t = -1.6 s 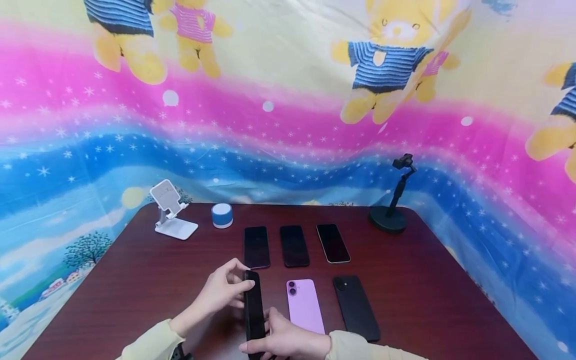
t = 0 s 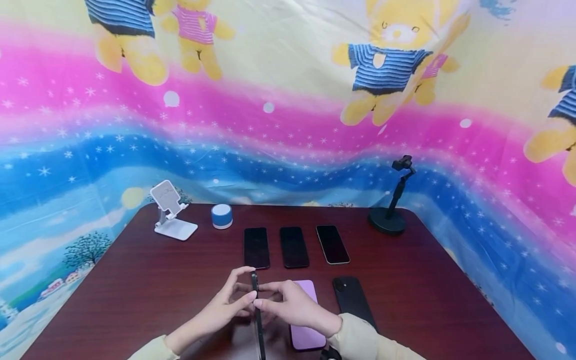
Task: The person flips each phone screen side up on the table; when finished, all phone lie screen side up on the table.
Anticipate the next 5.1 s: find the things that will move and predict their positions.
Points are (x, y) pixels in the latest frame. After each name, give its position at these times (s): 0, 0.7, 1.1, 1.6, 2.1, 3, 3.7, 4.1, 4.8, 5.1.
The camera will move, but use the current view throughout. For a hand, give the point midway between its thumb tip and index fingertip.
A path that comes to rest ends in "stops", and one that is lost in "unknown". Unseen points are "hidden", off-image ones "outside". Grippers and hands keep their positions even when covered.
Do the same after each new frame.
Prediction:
left hand: (250, 281) (241, 278) (239, 280) (235, 289) (234, 295) (235, 299) (237, 299) (253, 285) (287, 282) (287, 281)
right hand: (250, 295) (258, 292) (262, 294) (265, 294) (265, 298) (265, 303) (276, 302) (309, 315) (318, 330) (316, 331)

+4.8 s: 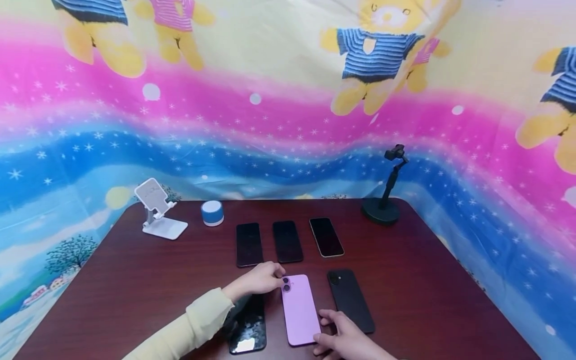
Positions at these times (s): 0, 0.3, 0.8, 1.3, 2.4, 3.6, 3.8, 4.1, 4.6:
left hand: (280, 279) (281, 278) (283, 279) (290, 271) (298, 278) (291, 271) (284, 269) (275, 268) (273, 274)
right hand: (313, 326) (311, 327) (309, 327) (304, 326) (296, 332) (295, 289) (300, 287) (307, 286) (307, 284)

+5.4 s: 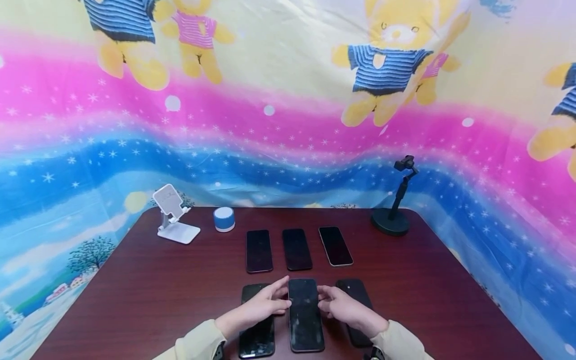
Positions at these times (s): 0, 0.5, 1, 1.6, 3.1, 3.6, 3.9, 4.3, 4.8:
left hand: (286, 289) (287, 291) (287, 290) (324, 273) (334, 286) (335, 282) stops
right hand: (313, 297) (312, 297) (317, 296) (365, 309) (370, 322) (363, 322) (360, 322) (358, 326) (359, 331)

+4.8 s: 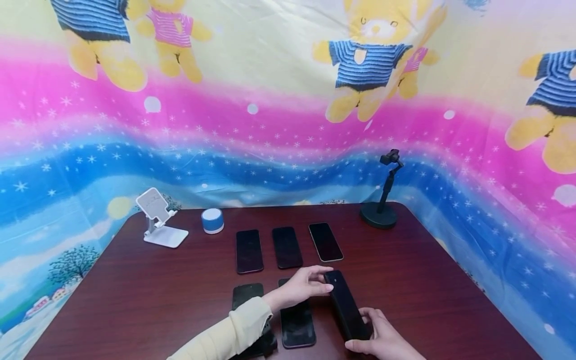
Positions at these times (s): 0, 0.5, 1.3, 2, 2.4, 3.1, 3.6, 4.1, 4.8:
left hand: (327, 278) (328, 278) (332, 274) (330, 268) (322, 270) (322, 279) (325, 282) (327, 285) (330, 292)
right hand: (349, 325) (337, 331) (337, 299) (344, 289) (354, 288) (355, 292) (353, 293) (351, 292) (349, 289)

